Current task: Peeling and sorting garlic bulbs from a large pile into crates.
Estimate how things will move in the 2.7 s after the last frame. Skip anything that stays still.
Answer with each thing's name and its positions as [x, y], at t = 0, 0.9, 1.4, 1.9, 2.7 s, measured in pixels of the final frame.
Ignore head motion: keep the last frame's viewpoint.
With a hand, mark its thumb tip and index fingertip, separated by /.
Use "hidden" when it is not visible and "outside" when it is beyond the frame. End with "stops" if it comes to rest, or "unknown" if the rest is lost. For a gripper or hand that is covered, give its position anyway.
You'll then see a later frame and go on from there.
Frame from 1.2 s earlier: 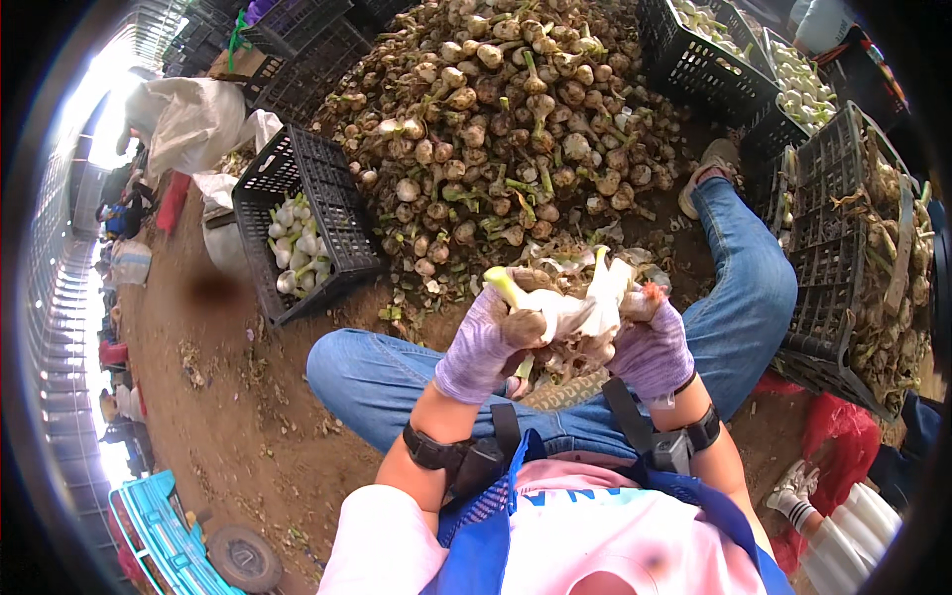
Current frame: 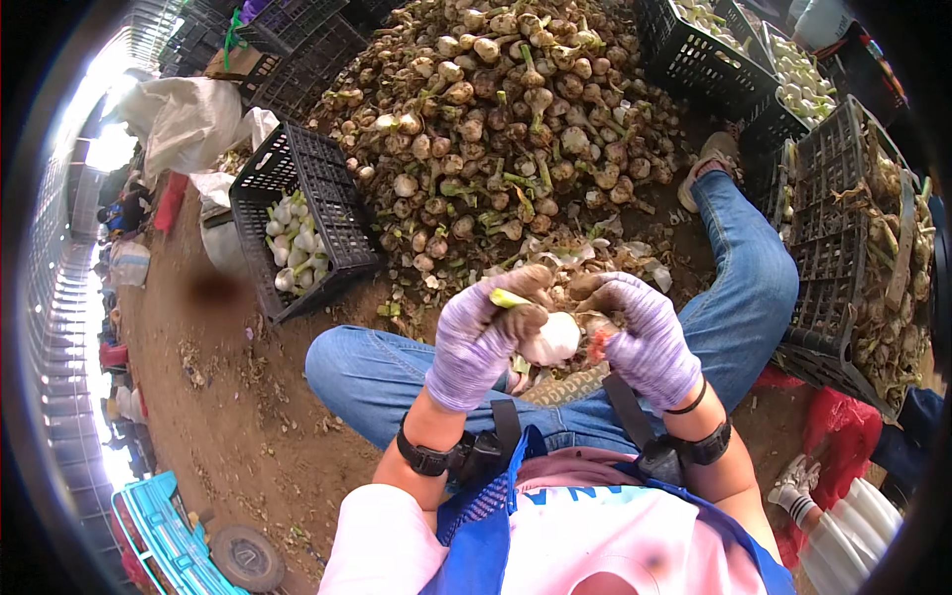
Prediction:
garlic bulb with green stem: [552, 338] [527, 306] [550, 272] [555, 274] [541, 290]
small knife with orange handle: [599, 342] [646, 347] [595, 317] [590, 319] [669, 278]
left hand: [539, 320]/[538, 279] [498, 275]/[521, 269] [514, 276]/[518, 266] [550, 286]/[532, 290] [504, 306]/[506, 286]
right hand: [588, 334]/[588, 307] [616, 326]/[594, 308] [585, 311]/[580, 266] [582, 307]/[581, 272] [660, 272]/[645, 248]

